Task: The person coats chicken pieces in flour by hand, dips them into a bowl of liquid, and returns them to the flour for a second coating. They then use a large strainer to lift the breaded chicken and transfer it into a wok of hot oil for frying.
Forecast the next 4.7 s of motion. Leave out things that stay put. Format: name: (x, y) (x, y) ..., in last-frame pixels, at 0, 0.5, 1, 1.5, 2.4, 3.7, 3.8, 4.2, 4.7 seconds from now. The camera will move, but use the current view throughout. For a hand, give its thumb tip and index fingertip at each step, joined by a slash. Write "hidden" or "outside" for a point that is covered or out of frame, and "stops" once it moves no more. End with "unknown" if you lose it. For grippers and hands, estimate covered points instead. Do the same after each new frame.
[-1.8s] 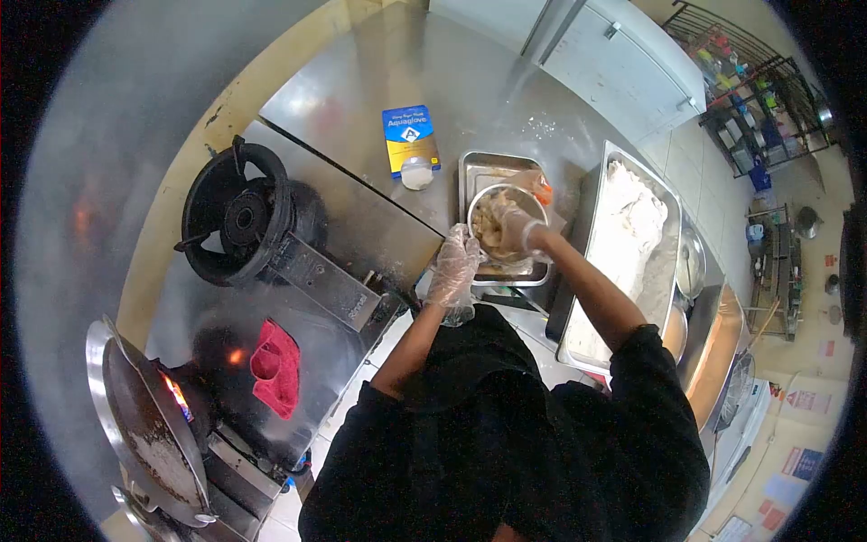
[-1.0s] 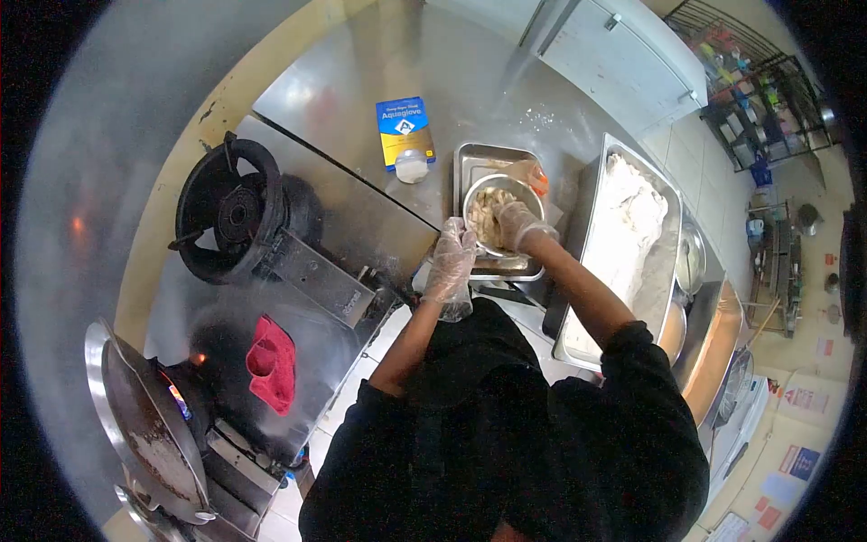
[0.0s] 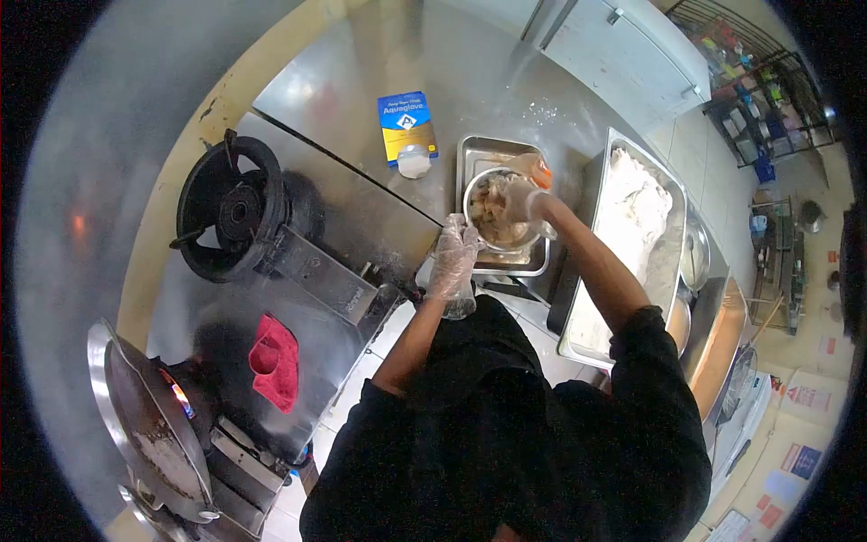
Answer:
left hand: (474, 227)/(473, 224) (475, 226)/(473, 223) (474, 228)/(472, 225) (476, 229)/(474, 226) (475, 229)/(472, 226) (480, 228)/(477, 225) (479, 228)/(477, 225) (477, 226)/(474, 224) (491, 232)/(484, 223)
right hand: (507, 214)/(504, 199) (505, 216)/(505, 203) (500, 206)/(505, 204) (488, 213)/(494, 206) (518, 222)/(507, 197) (514, 217)/(512, 212) (512, 214)/(511, 208) (493, 217)/(498, 207) (505, 226)/(503, 197)

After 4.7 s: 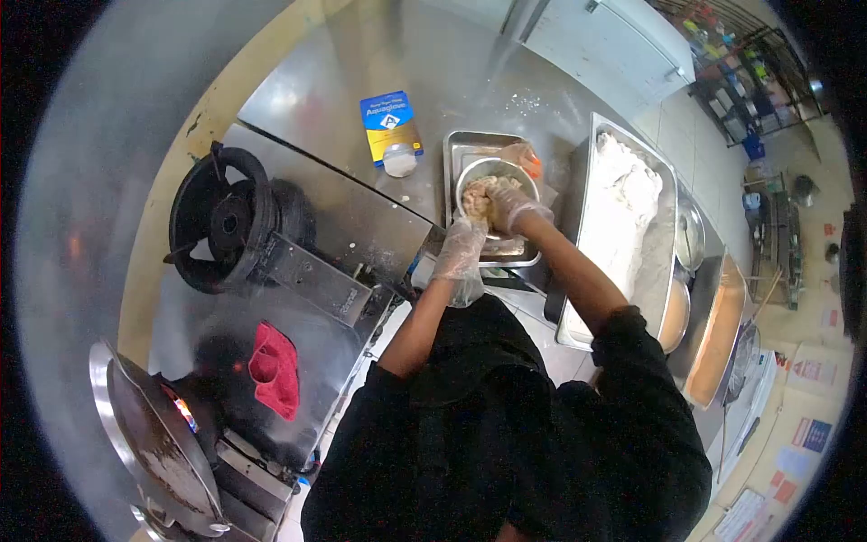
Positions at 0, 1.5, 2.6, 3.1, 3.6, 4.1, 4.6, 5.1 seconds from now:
small steel mixing bowl: (496, 198) (626, 219) (637, 239) (630, 228) (627, 226) (630, 231) (633, 240) (631, 249)
batch of small chicken pieces: (482, 198) (671, 243) (660, 261) (661, 258) (644, 248) (642, 251) (634, 258) (634, 267)
left hand: (481, 224)/(474, 217) (611, 228)/(605, 215) (611, 241)/(614, 234) (614, 233)/(606, 227) (610, 231)/(603, 225) (605, 241)/(606, 233) (611, 242)/(608, 237) (608, 248)/(607, 240)
right hand: (495, 217)/(490, 189) (683, 311)/(670, 284) (657, 258)/(653, 239) (680, 284)/(673, 252) (681, 277)/(674, 254) (620, 259)/(620, 233) (616, 271)/(616, 254) (621, 276)/(618, 265)

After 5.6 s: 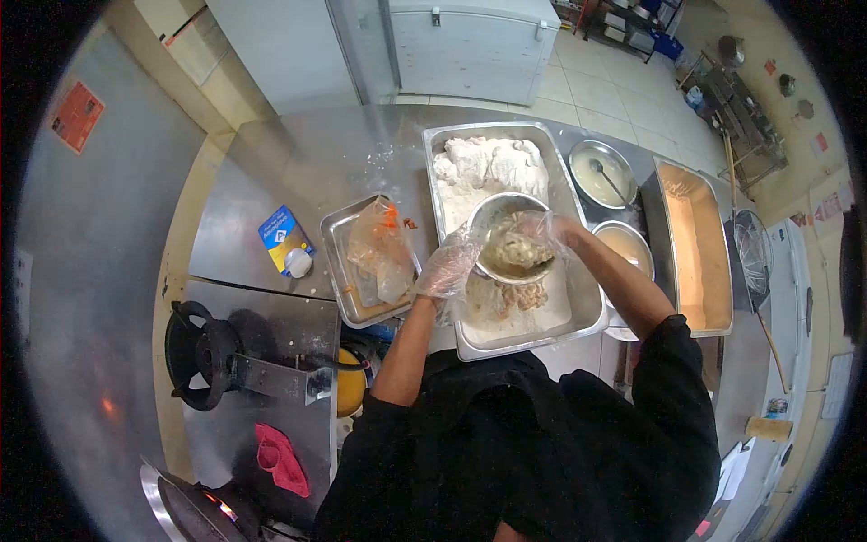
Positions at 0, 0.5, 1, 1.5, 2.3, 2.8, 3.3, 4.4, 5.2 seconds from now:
small steel mixing bowl: (513, 237) (484, 224) (436, 210) (499, 235) (369, 237) (363, 261) stops
batch of small chicken pieces: (516, 248) (542, 212) (523, 283) (523, 283) (523, 283) (523, 283) (525, 292) (542, 293) (534, 298)
left hand: (477, 252)/(476, 242) (443, 236)/(443, 229) (403, 227)/(397, 209) (465, 247)/(457, 233) (349, 262)/(343, 253) (356, 282)/(339, 279) (499, 284)/(498, 268) (515, 294)/(500, 283) (491, 314)/(488, 308)
right hand: (518, 231)/(511, 231) (548, 195)/(531, 193) (547, 250)/(527, 237) (495, 237)/(490, 225) (527, 242)/(523, 225) (529, 268)/(518, 251) (525, 301)/(516, 285) (530, 260)/(509, 243) (550, 303)/(545, 296)

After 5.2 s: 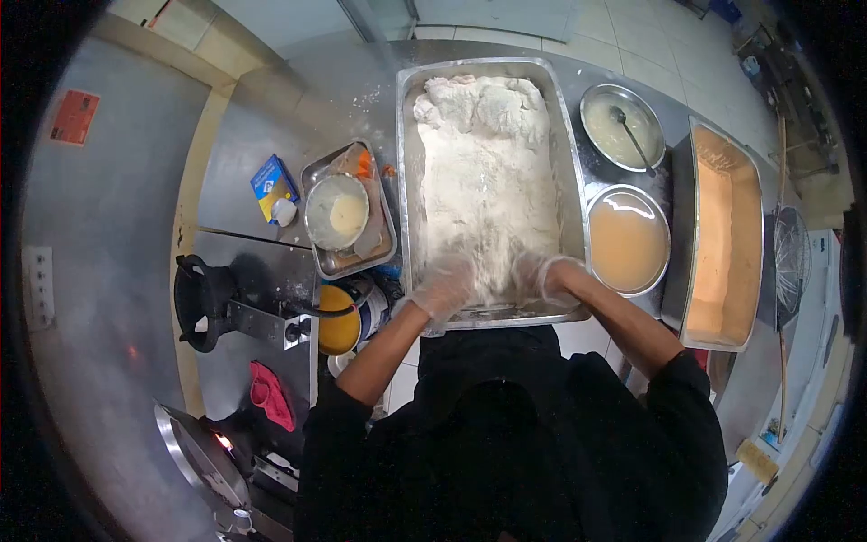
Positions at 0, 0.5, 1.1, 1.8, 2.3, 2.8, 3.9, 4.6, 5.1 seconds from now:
batch of small chicken pieces: (492, 274) (494, 267) (488, 254) (495, 255) (481, 239) (481, 242) (491, 244) (492, 264) (496, 248)
left hand: (461, 277)/(460, 270) (476, 268)/(472, 263) (456, 239)/(451, 236) (467, 265)/(468, 250) (463, 229)/(461, 218) (465, 239)/(462, 235) (464, 254)/(458, 245) (476, 271)/(468, 264) (478, 223)/(478, 200)
right hand: (525, 276)/(524, 266) (513, 264)/(518, 261) (512, 252)/(516, 244) (526, 255)/(526, 246) (502, 232)/(498, 223) (503, 246)/(505, 241) (529, 253)/(533, 243) (521, 275)/(526, 264) (522, 253)/(522, 251)

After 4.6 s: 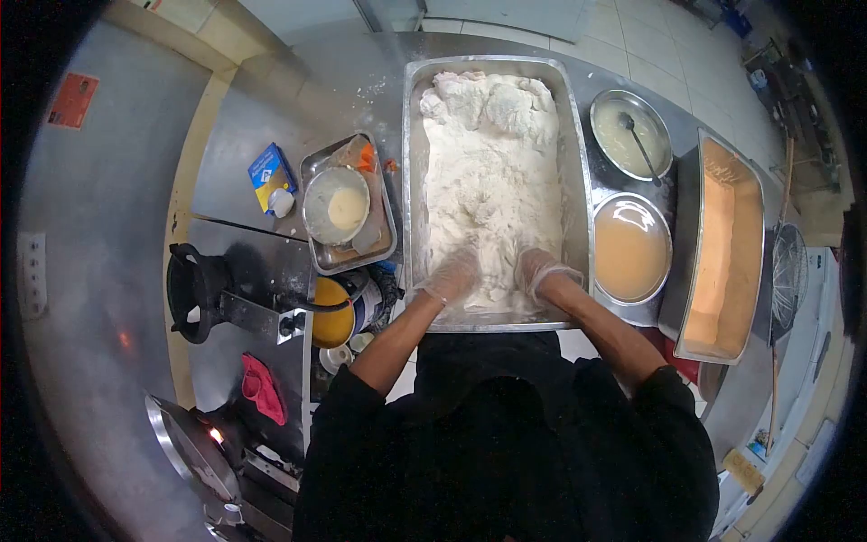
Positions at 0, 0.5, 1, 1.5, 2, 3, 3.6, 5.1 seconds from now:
batch of small chicken pieces: (496, 268) (502, 254) (494, 245) (493, 262) (491, 259) (496, 243) (486, 246) (499, 267)
left hand: (478, 272)/(469, 265) (482, 225)/(483, 201) (476, 252)/(476, 242) (480, 275)/(468, 269) (462, 274)/(461, 259) (477, 234)/(473, 219) (470, 256)/(470, 249) (470, 280)/(465, 266)
right hand: (522, 278)/(527, 268) (525, 258)/(526, 256) (510, 250)/(511, 236) (522, 243)/(526, 234) (519, 259)/(511, 244) (517, 235)/(520, 231) (509, 246)/(514, 244) (526, 271)/(531, 260)

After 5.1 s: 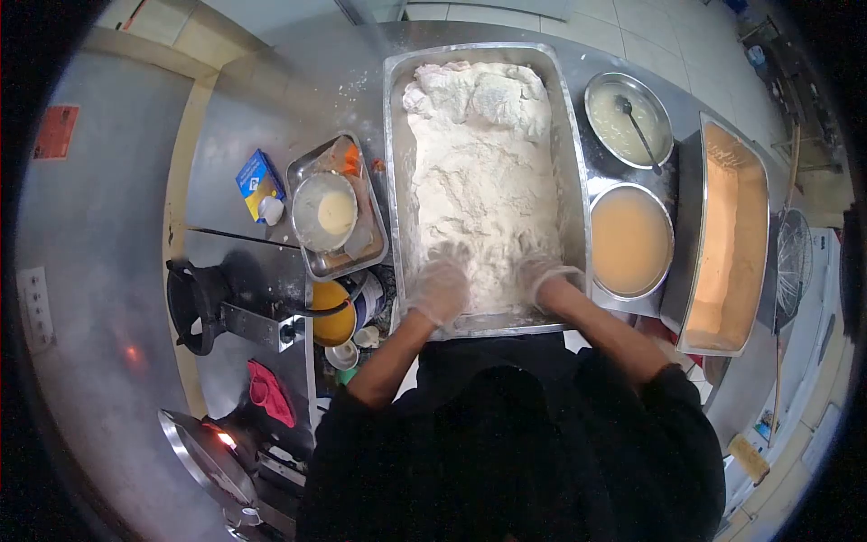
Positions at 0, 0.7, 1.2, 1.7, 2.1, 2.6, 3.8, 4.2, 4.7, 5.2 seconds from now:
batch of small chicken pieces: (493, 267) (496, 252) (490, 268) (486, 266) (491, 248) (488, 238) (486, 258) (494, 251) (491, 270) (489, 253)
left hand: (464, 281)/(458, 268) (468, 270)/(465, 237) (445, 261)/(448, 240) (472, 274)/(463, 252) (473, 256)/(470, 246) (469, 233)/(466, 226) (469, 261)/(463, 248) (474, 256)/(469, 242) (472, 282)/(467, 278) (470, 241)/(468, 226)
right hand: (522, 271)/(526, 258) (521, 265)/(525, 248) (528, 270)/(530, 251) (512, 272)/(513, 249) (511, 260)/(518, 248) (504, 234)/(509, 222) (511, 245)/(507, 229) (503, 265)/(522, 258) (516, 289)/(524, 281) (513, 262)/(514, 237)

